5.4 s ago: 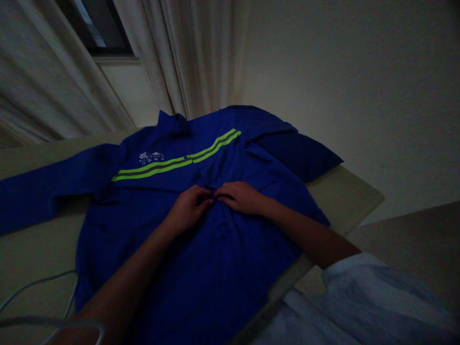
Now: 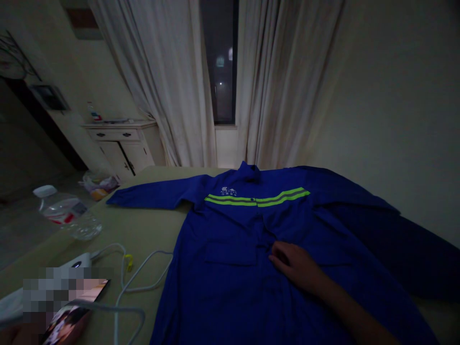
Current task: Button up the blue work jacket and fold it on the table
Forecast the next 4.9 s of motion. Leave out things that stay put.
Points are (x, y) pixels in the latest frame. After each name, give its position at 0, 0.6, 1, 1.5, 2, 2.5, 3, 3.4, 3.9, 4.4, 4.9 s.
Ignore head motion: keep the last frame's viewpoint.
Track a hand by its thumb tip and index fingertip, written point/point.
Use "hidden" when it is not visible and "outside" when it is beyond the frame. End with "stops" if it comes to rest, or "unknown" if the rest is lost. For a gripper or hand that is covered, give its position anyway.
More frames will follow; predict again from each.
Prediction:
blue work jacket with neon stripes: (259, 254) (259, 254) (265, 262) (266, 258) stops
right hand: (270, 256)/(275, 261) (278, 273)/(278, 267) (290, 296)/(293, 282) (295, 277)/(289, 270) (286, 267)/(289, 258) (285, 263)/(285, 261) (287, 274)/(282, 267) (288, 275)/(286, 270) (289, 277)/(286, 272) stops

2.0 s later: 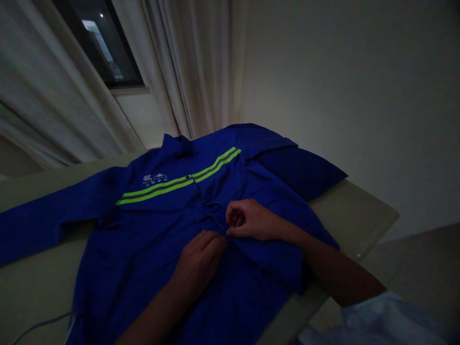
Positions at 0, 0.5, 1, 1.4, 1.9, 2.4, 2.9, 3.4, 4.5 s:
left hand: (223, 245)/(228, 245) (223, 244)/(224, 244) (221, 241)/(227, 236) (225, 243)/(226, 233) (225, 246)/(224, 234) (221, 244)/(224, 235) (220, 244)/(225, 238) (220, 245)/(230, 238) (224, 248)/(223, 242)
right hand: (229, 234)/(230, 224) (226, 233)/(227, 229) (231, 239)/(225, 236) (232, 240)/(230, 237) (234, 241)/(230, 238) (234, 244)/(228, 238) (234, 244)/(230, 240) (235, 241)/(231, 238) (233, 246)/(229, 239)

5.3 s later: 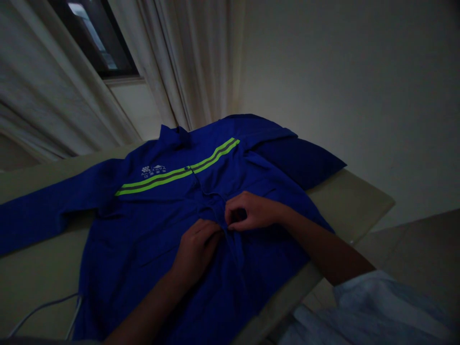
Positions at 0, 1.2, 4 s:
blue work jacket with neon stripes: (208, 223) (207, 223) (201, 213)
left hand: (220, 232)/(224, 234) (221, 225)/(218, 226) (250, 262)/(234, 259)
right hand: (231, 229)/(231, 227) (225, 226)/(226, 228) (190, 166)/(185, 162)

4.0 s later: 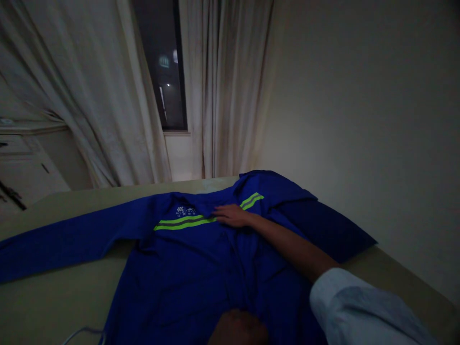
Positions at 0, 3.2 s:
left hand: outside (186, 201)/(181, 192)
right hand: (218, 214)/(214, 208) (242, 221)/(242, 207)

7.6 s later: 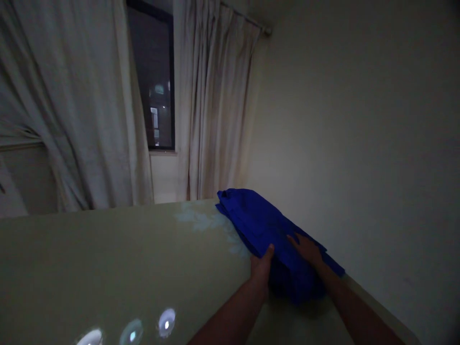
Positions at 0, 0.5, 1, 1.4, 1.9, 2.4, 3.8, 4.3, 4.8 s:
blue work jacket with neon stripes: (277, 241) (229, 272) (114, 268) (102, 263) (108, 262) (116, 263) (97, 234) (217, 238) (241, 283)
folded blue work trousers: (316, 261) outside outside outside hidden hidden hidden hidden hidden
left hand: (272, 246)/(266, 246) (184, 283)/(187, 281) (80, 234)/(73, 233) (120, 269)/(119, 242) (121, 231)/(126, 229) (163, 282)/(167, 246) (95, 328)/(105, 290) outside/(27, 327) (197, 255)/(193, 264)
right hand: (287, 234)/(293, 234) (269, 260)/(271, 249) (153, 244)/(169, 231) (131, 310)/(144, 271) outside outside (149, 206)/(153, 207) (279, 195)/(278, 202) (276, 244)/(281, 240)

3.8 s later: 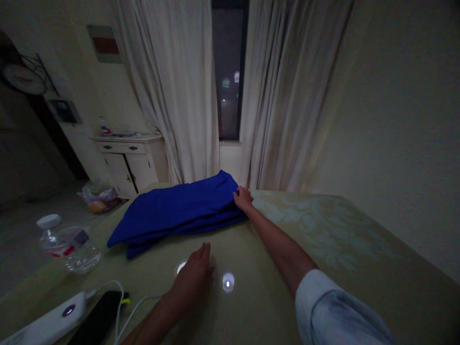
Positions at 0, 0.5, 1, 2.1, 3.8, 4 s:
blue work jacket with neon stripes: (198, 203) (294, 234) (322, 290) (318, 327) (306, 304) (303, 302)
left hand: (210, 267)/(211, 244) (163, 250)/(184, 249) (283, 245)/(277, 251) unknown
right hand: (232, 190)/(235, 191) (422, 207)/(412, 216) (389, 269)/(397, 266) outside (335, 216)/(331, 208) (294, 232)/(292, 221)

